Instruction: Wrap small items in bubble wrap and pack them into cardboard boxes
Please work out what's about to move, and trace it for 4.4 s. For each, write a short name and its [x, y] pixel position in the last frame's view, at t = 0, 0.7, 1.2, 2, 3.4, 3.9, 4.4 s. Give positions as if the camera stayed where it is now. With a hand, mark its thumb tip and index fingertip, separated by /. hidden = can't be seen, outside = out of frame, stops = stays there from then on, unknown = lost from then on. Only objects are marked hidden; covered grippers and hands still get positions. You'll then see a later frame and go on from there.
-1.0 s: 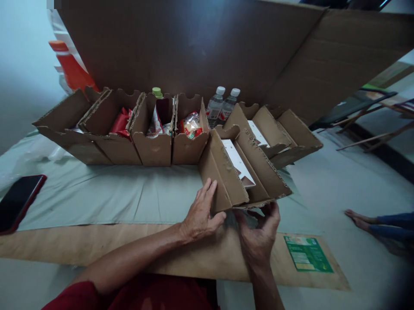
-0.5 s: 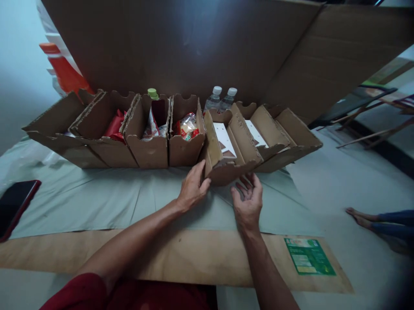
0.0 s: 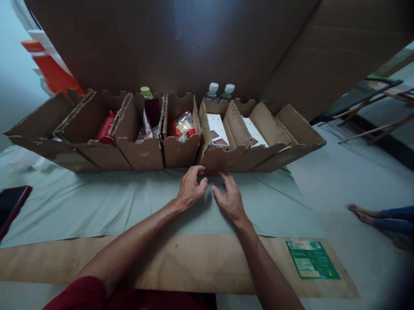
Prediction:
cardboard bin with rice cracker bag: [182, 132] [182, 132] [189, 173] [201, 192] [193, 184] [193, 184] [182, 202]
left hand: [203, 179]/[204, 169] [153, 219]/[158, 208] [138, 222]/[142, 214] [161, 222]/[158, 198] [153, 210]/[150, 197] [154, 211]/[150, 196] [134, 229]/[131, 223]
right hand: [213, 186]/[215, 171] [184, 159]/[184, 135] [205, 217]/[191, 212] [221, 229]/[228, 213] unknown

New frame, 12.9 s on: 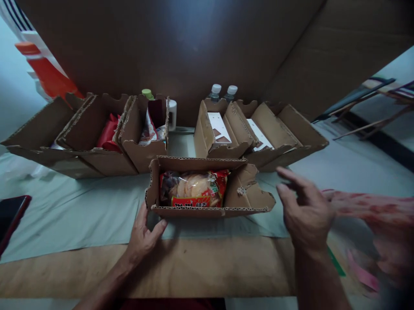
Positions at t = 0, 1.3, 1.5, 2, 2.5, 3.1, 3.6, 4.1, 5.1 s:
cardboard bin with rice cracker bag: [204, 189] [230, 193] [241, 181] [264, 178] [257, 175] stops
clear bubble wrap sheet: hidden hidden hidden hidden outside outside outside [73, 222] [155, 229]
left hand: [163, 217]/[157, 198] [184, 219]/[177, 191] [198, 210]/[189, 178] [220, 210]/[212, 175] [163, 231]/[162, 204] [11, 201]/[10, 189] outside [66, 245]/[86, 238] outside
right hand: [274, 182]/[275, 169] [279, 214]/[262, 198] [286, 205]/[268, 188] [293, 200]/[282, 187] [232, 225]/[231, 213] [144, 236]/[141, 231] [144, 234]/[143, 229] [133, 233]/[139, 194] [187, 231]/[188, 219]

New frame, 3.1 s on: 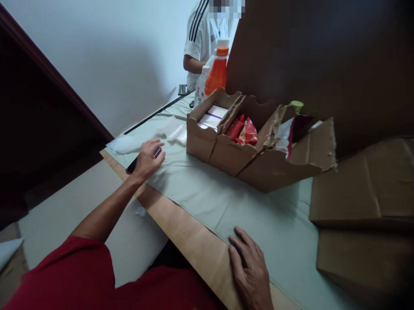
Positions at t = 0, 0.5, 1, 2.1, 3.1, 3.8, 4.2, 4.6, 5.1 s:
clear bubble wrap sheet: [128, 142] [135, 119] [237, 209] [253, 252] [253, 252] [253, 252] [253, 252] [246, 251] [262, 265]
clear bubble wrap sheet: hidden hidden [121, 160] [127, 153] hidden outside [279, 298] [280, 283] outside
left hand: [165, 153]/[166, 146] [128, 115]/[131, 119] [229, 224]/[240, 228] [142, 158]/[137, 150] [193, 241]/[205, 247] [197, 251]/[203, 232] [223, 217]/[229, 205] [219, 212]/[218, 200] [243, 213]/[249, 210]
right hand: [233, 246]/[228, 237] [232, 244]/[229, 236] [255, 248]/[278, 216] [295, 291]/[295, 275] outside/[229, 263] outside [278, 295]/[279, 272] [278, 278]/[285, 272] outside/[289, 285]

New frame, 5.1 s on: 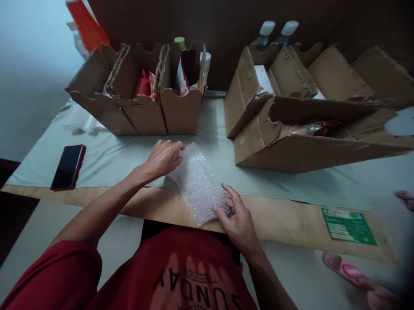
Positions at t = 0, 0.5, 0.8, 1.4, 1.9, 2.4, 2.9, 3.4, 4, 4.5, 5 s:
clear bubble wrap sheet: [198, 183] [204, 181] [207, 177] [202, 169] [203, 176] [205, 170] [197, 193] [216, 208] outside [341, 151] [330, 156]
clear bubble wrap sheet: [195, 186] [203, 184] [206, 180] [202, 172] [203, 178] [205, 172] [197, 195] [215, 209] outside [340, 152] [328, 157]
left hand: [178, 157]/[183, 152] [195, 221]/[201, 198] [192, 204]/[204, 201] [194, 187]/[197, 171] [189, 191]/[198, 182] [188, 182]/[187, 174] [202, 201]/[199, 191] [209, 220]/[213, 202] [258, 178]/[285, 140] [290, 154]/[304, 156] [296, 150]/[307, 152]
right hand: [214, 202]/[219, 183] [214, 203]/[208, 198] [220, 205]/[212, 197] [214, 198]/[203, 190] [212, 191]/[204, 186] [211, 182]/[207, 174] [204, 206]/[201, 196] [222, 205]/[221, 203] outside [354, 143]/[354, 140] [340, 150]/[337, 154]

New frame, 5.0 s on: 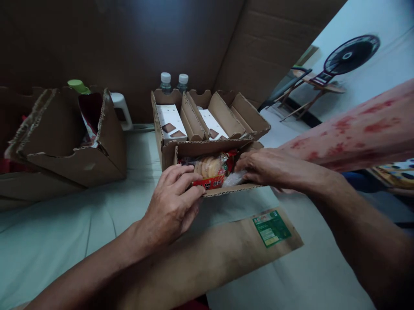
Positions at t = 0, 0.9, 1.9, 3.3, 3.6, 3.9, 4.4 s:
cardboard bin with rice cracker bag: [213, 170] [215, 186] [155, 225] [134, 143] [129, 136] stops
clear bubble wrap sheet: [233, 179] [239, 200] [173, 249] hidden hidden hidden hidden
clear bubble wrap sheet: [233, 179] [239, 200] [173, 249] hidden hidden hidden hidden
left hand: [197, 194]/[206, 194] [185, 244]/[163, 196] [120, 265]/[89, 234] [123, 183]/[118, 166] [122, 183]/[117, 170] [126, 202]/[131, 190] [40, 284]/[52, 268]
right hand: [238, 172]/[237, 176] [237, 214]/[238, 207] [195, 246]/[196, 222] [163, 201]/[168, 180] [164, 206]/[161, 195] [160, 208]/[154, 203] [78, 158]/[80, 148]

